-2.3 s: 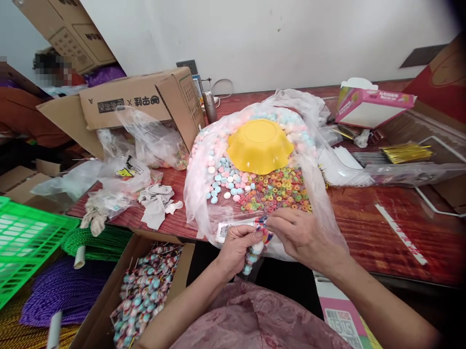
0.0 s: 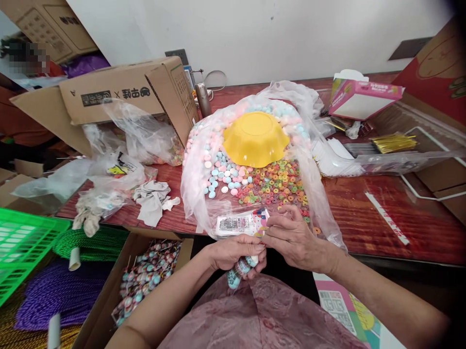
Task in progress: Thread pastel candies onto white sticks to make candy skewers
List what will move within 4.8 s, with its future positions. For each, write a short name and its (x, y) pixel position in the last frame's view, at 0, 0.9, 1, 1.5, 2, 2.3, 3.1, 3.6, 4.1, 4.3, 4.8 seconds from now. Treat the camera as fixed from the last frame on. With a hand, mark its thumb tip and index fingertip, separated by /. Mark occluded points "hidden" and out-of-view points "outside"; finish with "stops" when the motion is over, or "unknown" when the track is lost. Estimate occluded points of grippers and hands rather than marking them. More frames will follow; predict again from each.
wrapped pastel candy skewer: (245, 265) (257, 253) (258, 252) (264, 246) (260, 240) (251, 233) (254, 238) (255, 241) (258, 238) (258, 238) (252, 269)
gold twist tie: hidden hidden hidden hidden hidden hidden (258, 233) (269, 239) (262, 234) (262, 234) (263, 253)
left hand: (267, 249)/(260, 262) (275, 258)/(274, 269) (273, 255)/(271, 267) (274, 237)/(269, 241) (270, 227)/(269, 232) (255, 225)/(261, 233) (258, 234)/(258, 246) (259, 229)/(259, 241) (261, 239)/(267, 239) (260, 239)/(266, 246) (268, 263)/(267, 265)
right hand: (275, 240)/(262, 245) (273, 254)/(278, 267) (284, 249)/(283, 259) (327, 203)/(322, 205) (325, 211)/(318, 205) (256, 223)/(246, 223) (262, 233)/(265, 204) (265, 239)/(265, 239) (267, 237)/(267, 244) (265, 238)/(267, 244) (276, 259)/(269, 265)

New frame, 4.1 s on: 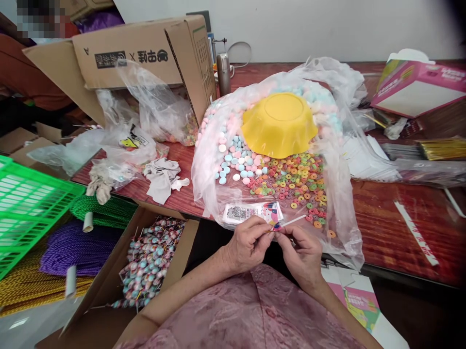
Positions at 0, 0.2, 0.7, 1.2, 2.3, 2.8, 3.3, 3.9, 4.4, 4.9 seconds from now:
wrapped pastel candy skewer: (268, 232) (268, 232) (259, 262) (250, 279) (247, 259) (199, 247) hidden hidden hidden hidden
gold twist tie: (273, 229) (273, 229) (273, 248) hidden (247, 219) hidden hidden hidden hidden hidden
left hand: (272, 234)/(279, 234) (271, 233)/(276, 241) (278, 259)/(275, 261) (273, 293)/(269, 291) (258, 241)/(251, 196) (198, 242)/(203, 234) (214, 226)/(219, 214) (245, 216)/(257, 211) (253, 221)/(257, 220) (253, 228)/(253, 208)
right hand: (278, 232)/(277, 239) (275, 233)/(276, 239) (288, 257)/(278, 261) (282, 290)/(268, 293) (251, 229)/(249, 237) (201, 257)/(205, 257) (348, 200)/(337, 199) (358, 192)/(352, 194) (373, 202)/(362, 197) (300, 229)/(298, 214)

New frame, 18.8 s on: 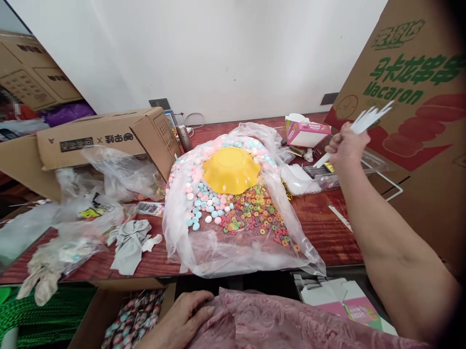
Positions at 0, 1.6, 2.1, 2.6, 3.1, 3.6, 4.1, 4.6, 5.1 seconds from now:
bunch of white sticks: (354, 132) (261, 240) (260, 240) (258, 239) (258, 242) (256, 244) (251, 245) (239, 251) (255, 247)
light blue round candy: hidden (195, 223) (199, 223) (202, 223) (219, 228) (217, 230) (220, 234) (225, 231) (231, 228)
left hand: (214, 308)/(218, 306) (194, 228)/(199, 224) (200, 232)/(203, 230) (207, 229)/(209, 221) (223, 233)/(219, 224) (222, 235)/(215, 225) (218, 237)/(221, 231) (217, 236)/(224, 227) (232, 235)/(233, 223)
right hand: (342, 122)/(335, 128) (255, 247)/(253, 236) unknown

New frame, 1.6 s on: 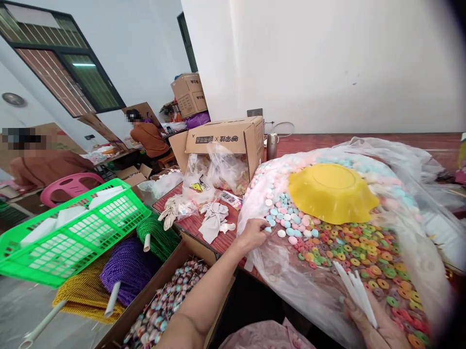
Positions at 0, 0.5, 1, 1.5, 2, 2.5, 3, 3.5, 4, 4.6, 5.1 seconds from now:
bunch of white sticks: (360, 299) (358, 296) (356, 294) (357, 297) (354, 298) (350, 296) (328, 291) (355, 302) (395, 308) (374, 297) (360, 298)
light blue round candy: (267, 229) (272, 231) (276, 233) (304, 249) (303, 249) (305, 255) (313, 256) (321, 257) (370, 295) (359, 295) (350, 296)
left hand: (265, 233)/(271, 231) (270, 240)/(273, 239) (281, 241)/(284, 233) (311, 257)/(304, 244) (309, 258)/(300, 243) (301, 258)/(309, 253) (300, 256)/(314, 251) (322, 266)/(327, 252) (359, 295)/(373, 282) (291, 245)/(298, 243) (295, 252)/(298, 259)

